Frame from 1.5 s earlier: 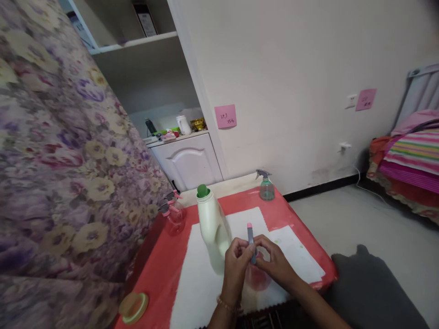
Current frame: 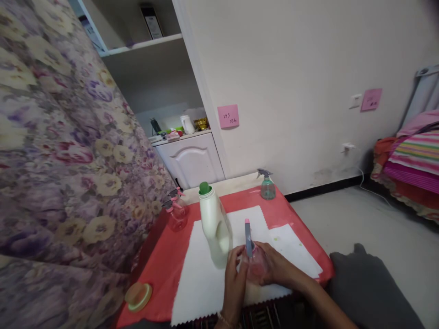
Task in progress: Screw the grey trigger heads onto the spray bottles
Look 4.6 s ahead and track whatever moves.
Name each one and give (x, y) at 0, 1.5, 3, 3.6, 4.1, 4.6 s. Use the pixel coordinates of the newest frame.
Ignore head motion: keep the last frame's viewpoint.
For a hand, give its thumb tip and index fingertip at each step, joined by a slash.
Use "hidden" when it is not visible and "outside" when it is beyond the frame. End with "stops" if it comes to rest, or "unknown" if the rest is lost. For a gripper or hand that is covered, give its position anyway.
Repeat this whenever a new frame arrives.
pink spray bottle with grey trigger head: (255, 263) (236, 276) hidden hidden hidden (170, 234)
left hand: (247, 256)/(246, 249) (243, 287)/(223, 267) unknown
right hand: (262, 283)/(254, 244) (256, 296)/(247, 272) unknown

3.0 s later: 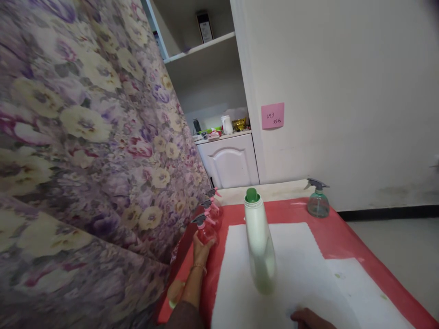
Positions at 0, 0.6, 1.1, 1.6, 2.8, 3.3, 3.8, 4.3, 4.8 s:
green spray bottle: (318, 205) (318, 205) (318, 205) (318, 205) (316, 200) (318, 200) (343, 184) (316, 242) (309, 297)
grey spray head with pale green trigger: (317, 185) (317, 185) (317, 185) (317, 185) (316, 181) (317, 180) (353, 159) (316, 204) (308, 262)

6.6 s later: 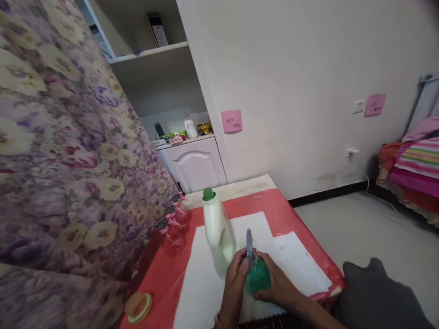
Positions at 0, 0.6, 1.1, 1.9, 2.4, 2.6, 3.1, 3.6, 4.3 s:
left hand: (246, 259)/(252, 251) (251, 256)/(255, 251) (248, 252)/(250, 249) (249, 240)/(254, 236) stops
right hand: (257, 298)/(253, 253) (258, 298)/(253, 253) (254, 291)/(252, 254) (251, 262)/(247, 255) (255, 265)/(251, 257) stops

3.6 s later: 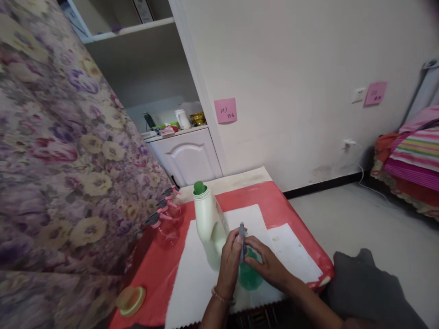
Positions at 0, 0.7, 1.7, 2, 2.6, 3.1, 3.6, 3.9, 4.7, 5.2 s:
grey spray head with pale green trigger: (242, 241) (242, 241) (242, 242) (242, 242) (241, 242) (240, 241) (241, 241) (238, 240) (237, 240) (224, 239)
left hand: (240, 235)/(246, 230) (239, 235)/(246, 230) (240, 236)/(246, 230) (240, 236)/(246, 230) (240, 237)/(241, 230) (242, 247)/(244, 242) (240, 260)/(239, 243) (246, 258)/(240, 243) (245, 254)/(240, 242) (237, 251)/(229, 239)
right hand: (243, 261)/(239, 249) (243, 260)/(243, 250) (242, 258)/(240, 254) (242, 260)/(243, 250) (243, 259)/(241, 251) (243, 258)/(241, 248) (244, 258)/(241, 250) (247, 262)/(239, 246) (247, 273)/(242, 246) (250, 276)/(243, 248)

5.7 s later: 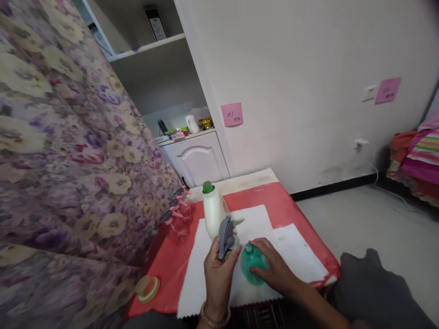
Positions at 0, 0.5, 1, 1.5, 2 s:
green spray bottle: (254, 264) (253, 265) (256, 268) (258, 270) (265, 271)
grey spray head with pale green trigger: (226, 237) (215, 244) (182, 275) (197, 264) (199, 265)
left hand: (239, 245)/(231, 235) (230, 253)/(222, 237) (192, 283)/(186, 258) (182, 277)/(193, 263) (188, 276)/(195, 267)
right hand: (254, 269)/(249, 245) (255, 279)/(251, 242) (257, 283)/(254, 248) (257, 281)/(258, 250) (265, 287)/(267, 250)

